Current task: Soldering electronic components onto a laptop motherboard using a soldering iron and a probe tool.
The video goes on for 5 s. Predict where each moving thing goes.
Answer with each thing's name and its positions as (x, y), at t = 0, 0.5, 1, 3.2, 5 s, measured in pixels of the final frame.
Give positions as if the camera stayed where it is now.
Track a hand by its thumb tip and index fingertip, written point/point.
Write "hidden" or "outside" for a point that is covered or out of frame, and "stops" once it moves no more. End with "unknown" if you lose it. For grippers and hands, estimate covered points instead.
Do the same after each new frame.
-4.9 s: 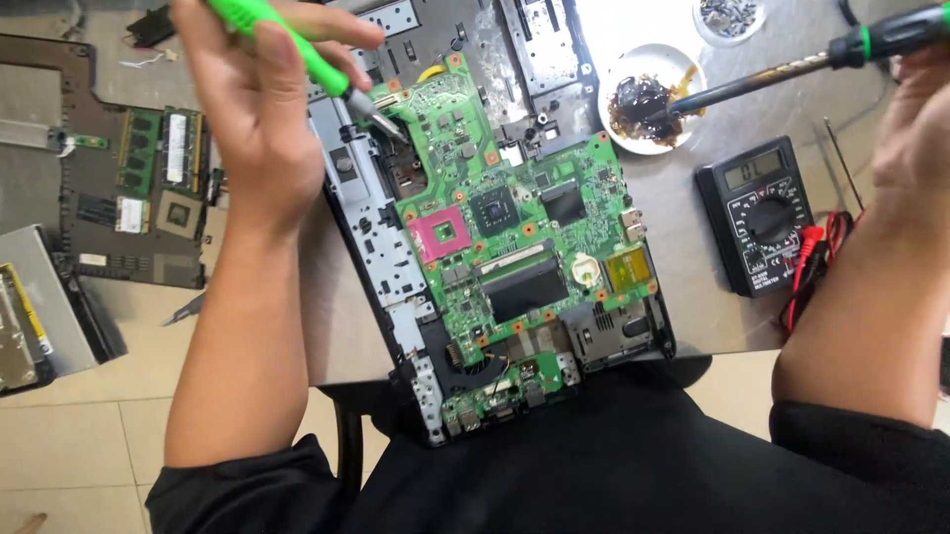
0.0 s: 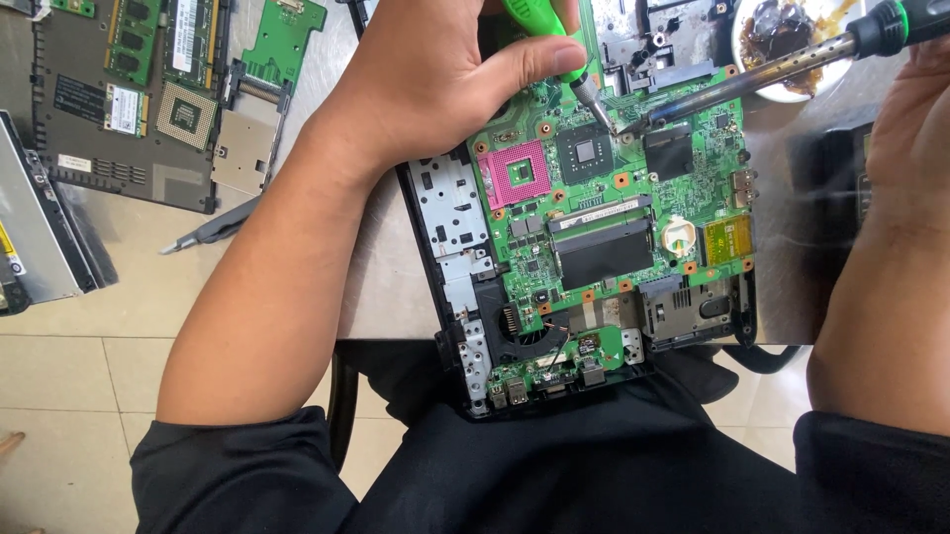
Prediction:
green-handled screwdriver probe: (561, 53) (562, 46) (542, 34) hidden hidden
soldering iron with black and green handle: hidden hidden outside hidden (810, 56)
left hand: (577, 52)/(562, 41) (576, 51)/(561, 27) (573, 42)/outside unknown

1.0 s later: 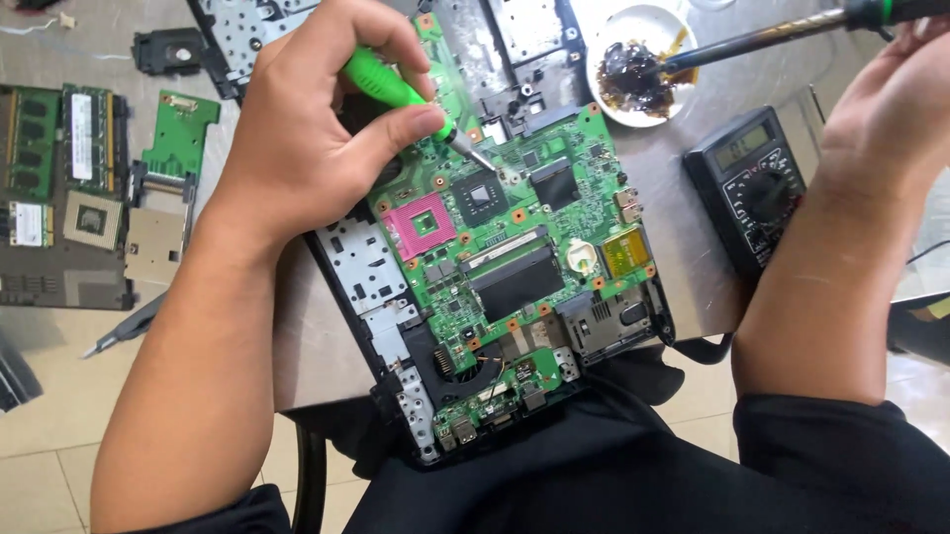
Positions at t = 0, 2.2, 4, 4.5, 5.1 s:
soldering iron with black and green handle: (831, 21) hidden (679, 79) (741, 51) (821, 15)

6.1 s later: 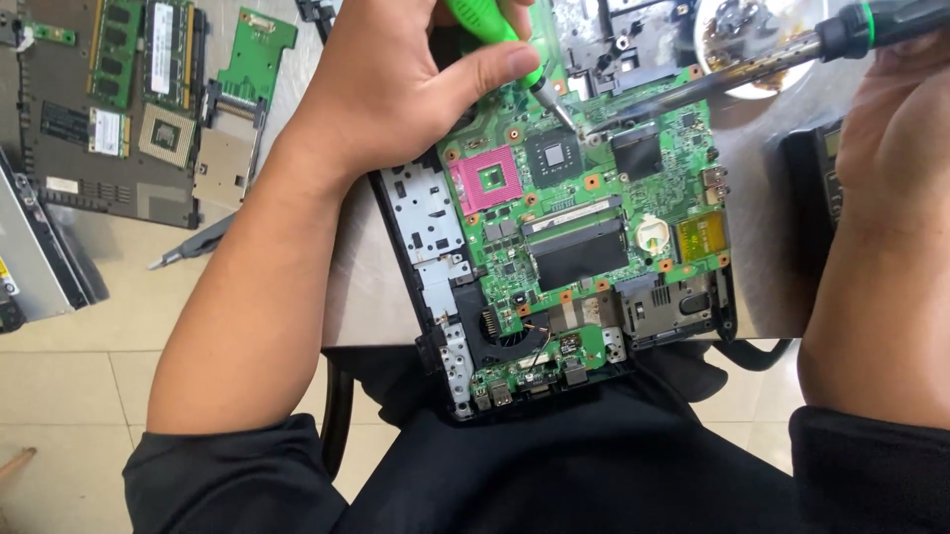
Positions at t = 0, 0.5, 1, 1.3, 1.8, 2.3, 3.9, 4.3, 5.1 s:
green-handled screwdriver probe: (514, 56) (514, 56) (512, 57) (512, 55) (515, 52) (511, 55) (471, 38) (499, 65) (511, 64)
soldering iron with black and green handle: (810, 46) (806, 45) (803, 47) (800, 44) (832, 35) outside hidden outside (785, 20)
left hand: (532, 56)/(515, 35) (530, 58)/(517, 45) (531, 57)/(517, 37) (532, 56)/(519, 25) (544, 56)/(524, 10) (545, 51)/outside (499, 19)/outside (538, 58)/outside (535, 64)/(510, 51)
right hand: (949, 28)/(921, 52) (940, 23)/(920, 32) (936, 28)/(907, 46) outside/(918, 12) outside outside unknown

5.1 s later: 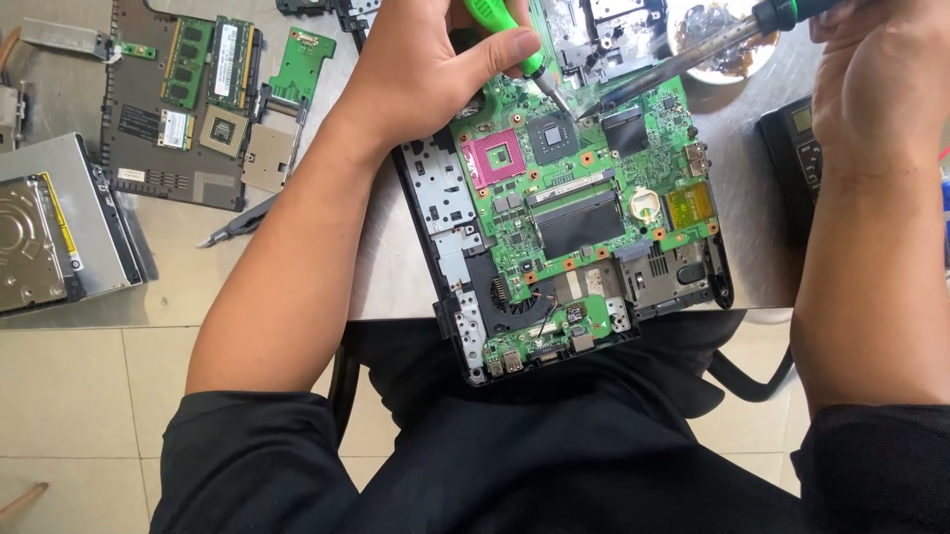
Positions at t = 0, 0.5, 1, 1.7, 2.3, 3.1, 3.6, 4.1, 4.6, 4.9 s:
soldering iron with black and green handle: (750, 25) (749, 24) (751, 24) outside outside (752, 21) (750, 19) (753, 17) outside outside
left hand: (534, 39)/(514, 32) (539, 37)/(519, 33) (539, 32)/(519, 27) (537, 36)/outside stops
right hand: outside/(851, 10) outside/(855, 2) outside outside outside outside outside outside outside outside

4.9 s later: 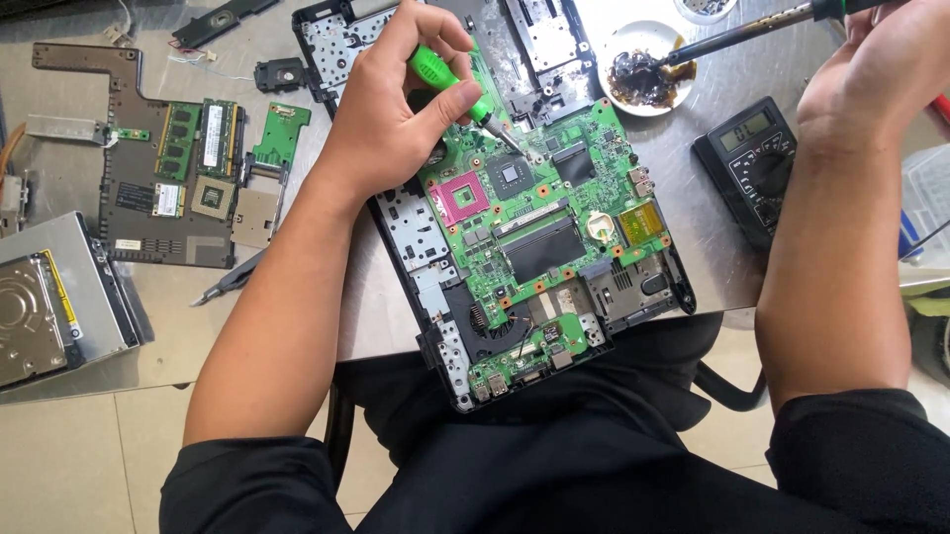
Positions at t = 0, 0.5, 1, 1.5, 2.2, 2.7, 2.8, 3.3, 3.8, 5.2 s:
soldering iron with black and green handle: (805, 12) (799, 22) (804, 14) (790, 14) (790, 15) (791, 18) (788, 16) (787, 15) (784, 11) (666, 56)
right hand: outside/(920, 28) outside/(913, 36) outside/(916, 29) outside/(917, 17) (897, 0)/(917, 29) outside/(914, 15) outside/(910, 13) outside/(912, 6) outside outside

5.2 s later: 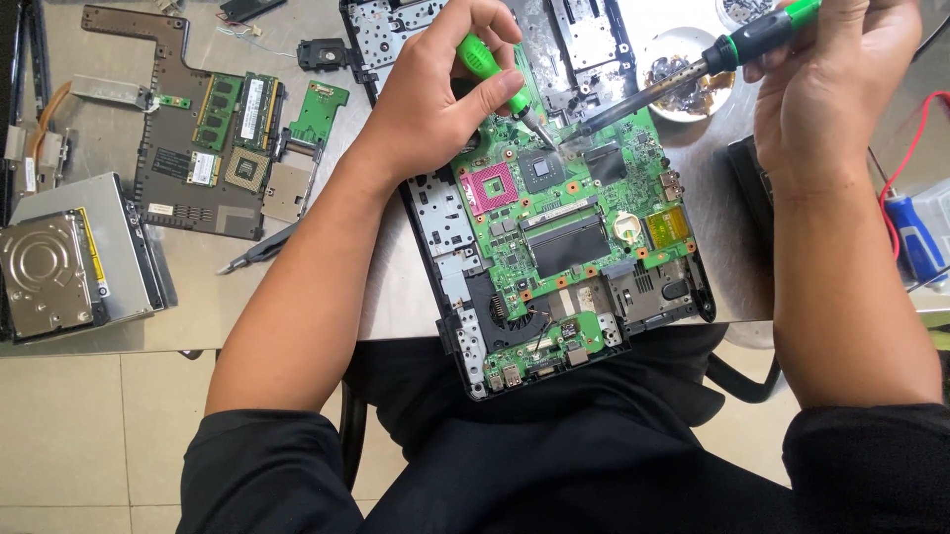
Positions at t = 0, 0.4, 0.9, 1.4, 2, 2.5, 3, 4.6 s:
soldering iron with black and green handle: (708, 62) (707, 64) (806, 30) (843, 29) (845, 30) (835, 33) (841, 34) (802, 35)
right hand: outside outside outside outside outside (939, 19)/(938, 15) (946, 16)/(946, 13) (915, 0)/(906, 0)

